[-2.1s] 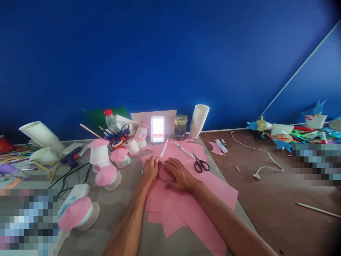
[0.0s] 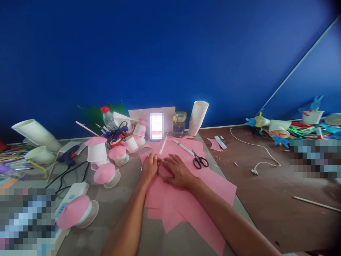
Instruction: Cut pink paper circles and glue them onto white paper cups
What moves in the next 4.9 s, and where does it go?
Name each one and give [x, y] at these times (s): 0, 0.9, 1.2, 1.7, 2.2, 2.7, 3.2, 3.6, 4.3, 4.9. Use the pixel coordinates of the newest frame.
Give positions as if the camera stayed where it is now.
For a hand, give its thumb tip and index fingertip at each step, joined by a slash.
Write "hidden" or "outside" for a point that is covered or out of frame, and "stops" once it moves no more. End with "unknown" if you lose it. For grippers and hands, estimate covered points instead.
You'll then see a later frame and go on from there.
left hand: [155, 157]/[159, 154] [156, 156]/[159, 155] [156, 156]/[159, 155] [156, 157]/[159, 155] [156, 157]/[159, 155] [156, 157]/[160, 155] [155, 157]/[159, 155] [171, 167]/[172, 157] [174, 177]/[176, 162] [174, 176]/[175, 161]
right hand: [164, 180]/[160, 162] [174, 161]/[171, 156] [172, 164]/[170, 156] [165, 176]/[162, 163] [166, 176]/[163, 163] [168, 168]/[167, 157] [176, 161]/[171, 155] [200, 145]/[195, 145] [198, 146]/[194, 143] [192, 149]/[189, 147]

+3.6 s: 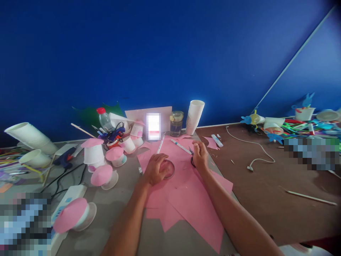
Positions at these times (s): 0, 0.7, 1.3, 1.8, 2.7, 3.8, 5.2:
white marker pen with blue tip: [181, 146] [181, 146] [181, 144] [175, 150] [178, 153] [179, 161] [173, 165]
left hand: [168, 166]/[169, 157] [171, 176]/[173, 161] [171, 175]/[172, 160] [164, 160]/[164, 150] [167, 162]/[167, 160] [151, 157]/[157, 156] [153, 159]/[159, 157]
right hand: [196, 144]/[192, 144] [195, 144]/[191, 142] [189, 148]/[186, 146] [181, 148]/[179, 148] [175, 154]/[171, 154] [170, 167]/[171, 154] [164, 174]/[165, 156]

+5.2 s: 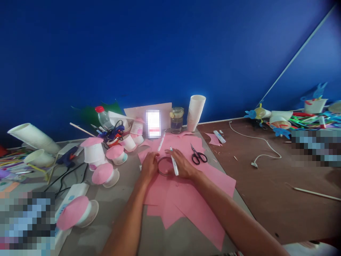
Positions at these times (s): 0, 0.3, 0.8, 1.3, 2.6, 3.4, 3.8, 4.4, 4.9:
white marker pen with blue tip: [174, 163] [175, 163] [173, 167] [172, 168] [173, 168] [172, 168] [172, 168] [190, 147] [198, 147]
left hand: [154, 157]/[160, 155] [154, 156]/[159, 155] [154, 157]/[160, 154] [154, 157]/[160, 154] [145, 159]/[149, 155] [167, 172]/[166, 155] [165, 176]/[164, 156] stops
right hand: [165, 171]/[165, 153] [166, 171]/[166, 153] [167, 176]/[163, 159] [167, 177]/[164, 160] [166, 177]/[164, 159] [166, 176]/[164, 157] [165, 177]/[163, 157] [189, 142]/[179, 143] [194, 141]/[186, 142]

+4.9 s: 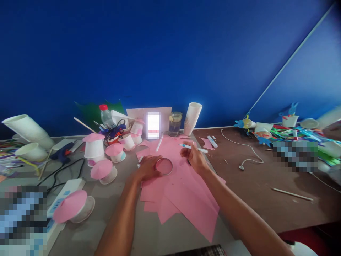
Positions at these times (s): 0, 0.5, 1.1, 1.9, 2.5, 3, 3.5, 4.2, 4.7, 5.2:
white marker pen with blue tip: [194, 149] [187, 168] [187, 167] [187, 168] [187, 167] [185, 168] [185, 168] [184, 168] [188, 166] [193, 162]
right hand: [191, 142]/[184, 143] [180, 163]/[176, 157] [180, 164]/[177, 157] [180, 165]/[176, 157] [179, 165]/[176, 157] [178, 167]/[175, 158] [177, 167]/[175, 158] [177, 167]/[175, 158] [181, 164]/[179, 155] [186, 157]/[184, 153]

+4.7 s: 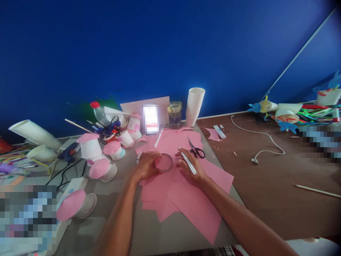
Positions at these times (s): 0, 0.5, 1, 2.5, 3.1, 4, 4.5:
white marker pen with blue tip: [188, 163] [193, 158] [188, 168] [184, 182] stops
right hand: [179, 161]/[178, 151] [185, 154]/[183, 148] [180, 166]/[173, 160] [182, 184]/[174, 177] stops

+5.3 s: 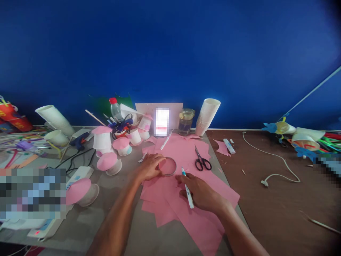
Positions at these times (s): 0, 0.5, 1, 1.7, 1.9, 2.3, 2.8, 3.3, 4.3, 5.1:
white marker pen with blue tip: [188, 190] [188, 189] [197, 172] [179, 180] [179, 180] [178, 180] [196, 169] [189, 153] [184, 150] [185, 151]
right hand: [184, 191]/[177, 182] [184, 191]/[177, 182] [188, 168]/[187, 165] [175, 180]/[171, 166] [174, 181]/[170, 166] [174, 182]/[170, 169] [191, 165]/[188, 155] [181, 151]/[181, 148] [177, 150]/[178, 152] [179, 152]/[178, 155]

